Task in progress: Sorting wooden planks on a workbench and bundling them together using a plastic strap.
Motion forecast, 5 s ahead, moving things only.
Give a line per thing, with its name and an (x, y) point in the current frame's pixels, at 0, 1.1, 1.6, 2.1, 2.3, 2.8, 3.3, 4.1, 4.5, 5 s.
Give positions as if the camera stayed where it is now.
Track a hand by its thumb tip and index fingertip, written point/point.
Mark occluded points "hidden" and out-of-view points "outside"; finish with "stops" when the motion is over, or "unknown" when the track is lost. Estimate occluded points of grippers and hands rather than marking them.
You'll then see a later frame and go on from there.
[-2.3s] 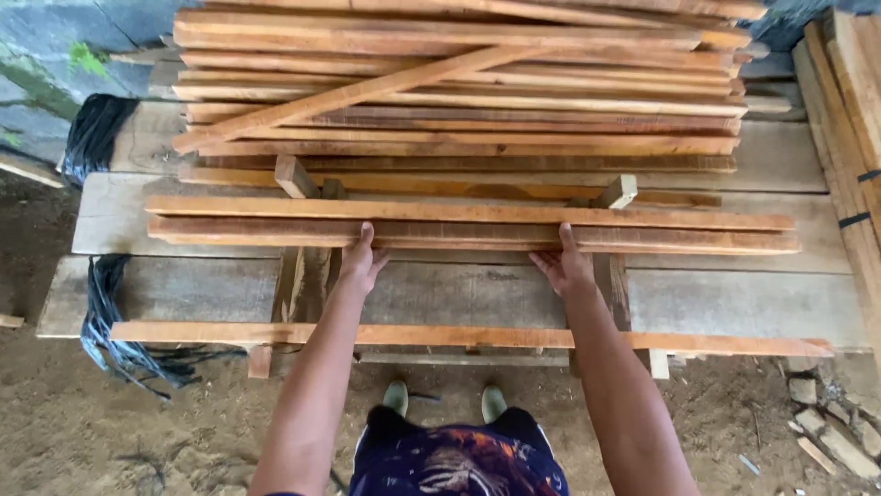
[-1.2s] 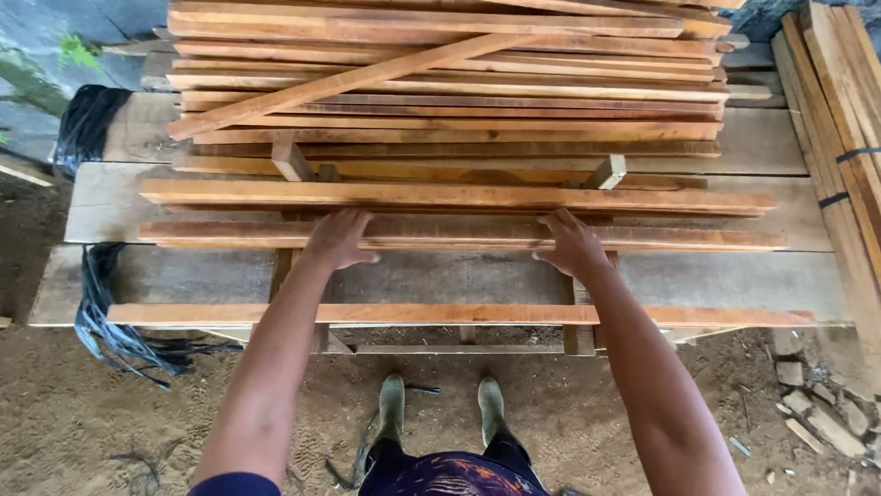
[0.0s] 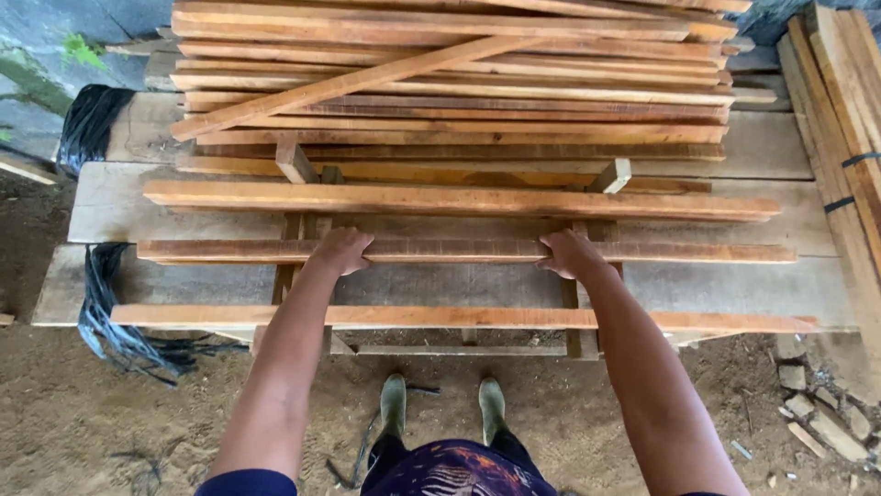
dark brown wooden planks: (465, 251) (471, 298) (471, 297) (463, 294) (465, 297) (461, 302) (462, 298) (460, 306) stops
left hand: (363, 264)/(360, 252) (382, 291)/(366, 299) (450, 295)/(432, 288) (374, 286)/(361, 301) (377, 283)/(368, 295) (377, 284)/(371, 290) (374, 281)/(372, 291) (381, 221)/(383, 178) (379, 220)/(375, 200) (380, 223)/(378, 203)
right hand: (540, 266)/(542, 244) (538, 298)/(550, 303) (469, 300)/(489, 295) (542, 279)/(559, 301) (541, 275)/(556, 296) (546, 280)/(558, 293) (540, 283)/(552, 292) (532, 228)/(535, 188) (528, 225)/(539, 209) (536, 227)/(537, 208)

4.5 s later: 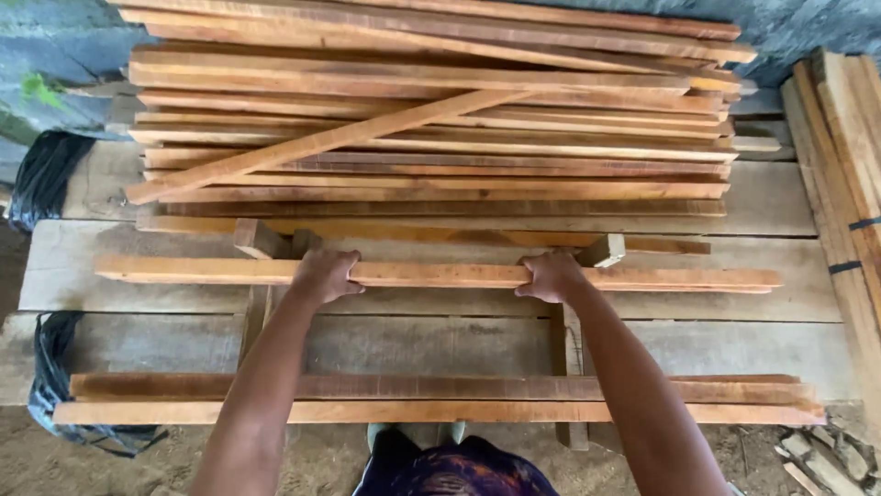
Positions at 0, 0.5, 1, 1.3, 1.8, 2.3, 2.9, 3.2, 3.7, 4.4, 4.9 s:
light orange wooden planks: (440, 276) (444, 278) (446, 280) (445, 296) (444, 329) (442, 355) (441, 367) (447, 367) (441, 368) (446, 372) (448, 370)
left hand: (356, 288)/(353, 265) (358, 290)/(356, 266) (358, 294)/(358, 270) (360, 309)/(357, 289) (360, 341)/(353, 321) (373, 364)/(345, 355) (359, 356)/(350, 366) (390, 365)/(376, 361) (409, 374)/(387, 363) (469, 385)/(441, 364) (466, 382)/(441, 365)
right hand: (513, 294)/(525, 274) (522, 296)/(524, 273) (522, 299)/(524, 275) (525, 315)/(527, 291) (524, 346)/(528, 326) (511, 363)/(524, 358) (519, 361)/(532, 374) (507, 369)/(518, 374) (483, 377)/(507, 370) (488, 394)/(510, 370) (497, 433)/(502, 363)

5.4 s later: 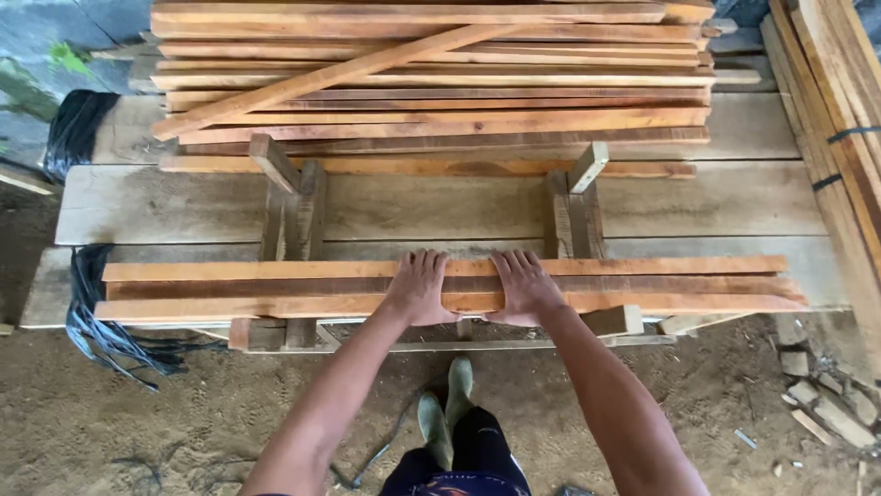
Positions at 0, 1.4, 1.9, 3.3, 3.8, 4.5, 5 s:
dark brown wooden planks: (452, 284) (402, 277) (415, 280) (443, 275) (432, 281) (416, 280) (431, 293)
light orange wooden planks: (449, 267) (409, 263) (424, 263) (441, 261) (430, 266) (412, 265) (423, 276)
left hand: (457, 318)/(445, 256) (480, 310)/(477, 255) (553, 313)/(539, 258) (372, 313)/(364, 257) (373, 316)/(367, 259) (372, 318)/(370, 259) (331, 281)/(331, 269)
right hand: (490, 321)/(493, 257) (647, 318)/(624, 250) (648, 311)/(630, 262) (475, 324)/(489, 255) (453, 322)/(463, 259) (414, 323)/(422, 260) (353, 326)/(362, 266)

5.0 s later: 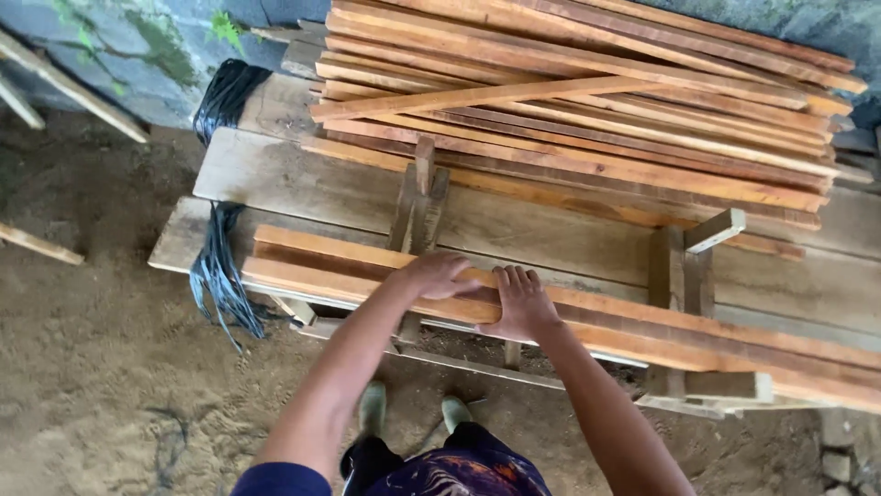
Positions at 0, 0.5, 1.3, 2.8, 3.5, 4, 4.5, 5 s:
dark brown wooden planks: (562, 314) (554, 310) (549, 311) stops
light orange wooden planks: (564, 296) (557, 294) stops
left hand: (479, 282)/(465, 269) (349, 241)/(352, 227) (349, 247)/(340, 248) (346, 241)/(339, 248) stops
right hand: (479, 328)/(496, 273) (428, 298)/(456, 261) (435, 267)/(459, 272) (437, 260)/(458, 275) (429, 255)/(444, 267) (429, 257)/(446, 268) (422, 253)/(440, 277) (428, 254)/(441, 268)

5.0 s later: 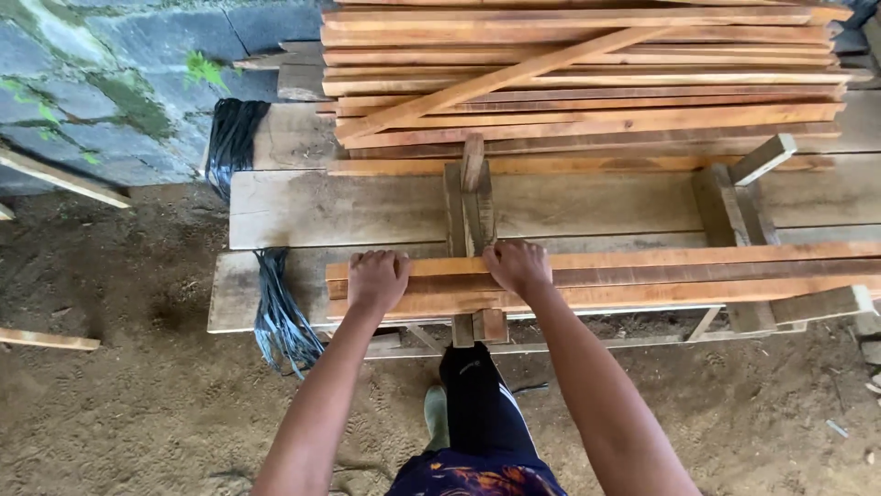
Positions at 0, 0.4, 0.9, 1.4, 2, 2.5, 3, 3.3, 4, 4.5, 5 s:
black plastic strap: hidden hidden hidden hidden hidden hidden hidden hidden (275, 288) (378, 304) (466, 274)
left hand: (402, 257)/(394, 268) (401, 256)/(398, 268) (400, 255)/(397, 266) (402, 256)/(398, 266) (399, 253)/(399, 265) (397, 253)/(396, 261) (340, 225)/(343, 225) (290, 253)/(259, 257) (278, 233)/(276, 240) (351, 241)/(349, 242) (451, 250)/(440, 259)
right hand: (489, 253)/(500, 262) (490, 251)/(500, 262) (491, 252)/(501, 259) (491, 250)/(501, 258) (463, 255)/(474, 258) (420, 277)/(440, 257) (421, 281)/(438, 258) (421, 276)/(440, 256) (419, 273)/(440, 254) (430, 272)/(436, 251) (466, 287)/(460, 282)

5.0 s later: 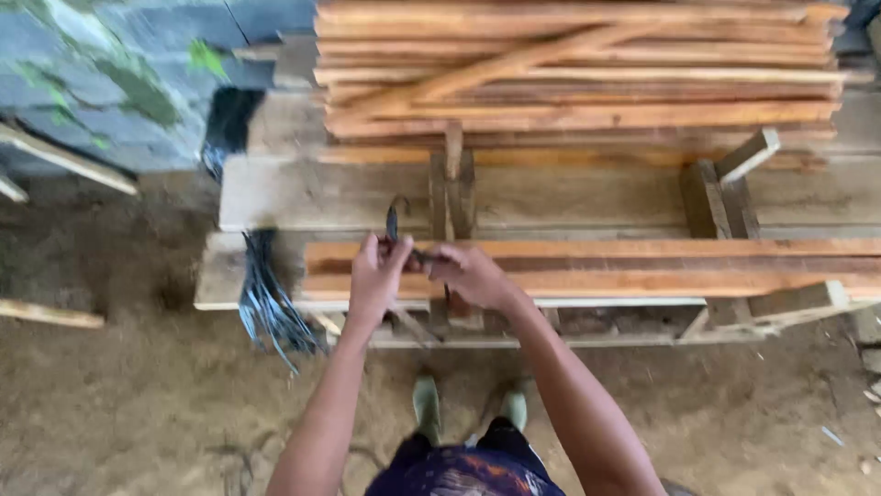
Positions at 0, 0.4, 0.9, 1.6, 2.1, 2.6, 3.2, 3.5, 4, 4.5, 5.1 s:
light orange wooden planks: (606, 248) (606, 248) (606, 248) (603, 253) (596, 252) (591, 259) stops
black plastic strap: (428, 259) (543, 245) (597, 253) (630, 238) (625, 238) (621, 242) (577, 246) (551, 255) (539, 245) (505, 253) (493, 257)
left hand: (412, 235)/(405, 244) (464, 230)/(461, 239) (553, 242)/(543, 246) (556, 247)/(533, 247) (557, 245)/(535, 243) (571, 264)/(567, 248) (529, 321)/(522, 310) (526, 314)/(515, 314) (519, 315)/(506, 303) (513, 310)/(515, 305) (503, 324)/(508, 308)
right hand: (428, 272)/(423, 267) (564, 252)/(558, 248) (640, 260)/(637, 227) (572, 216)/(566, 212) (564, 225)/(563, 216) (560, 236)/(556, 236) (521, 244)/(512, 246) (519, 251)/(504, 255) (514, 251)/(514, 254) (495, 244)/(485, 235) (520, 217)/(500, 219)

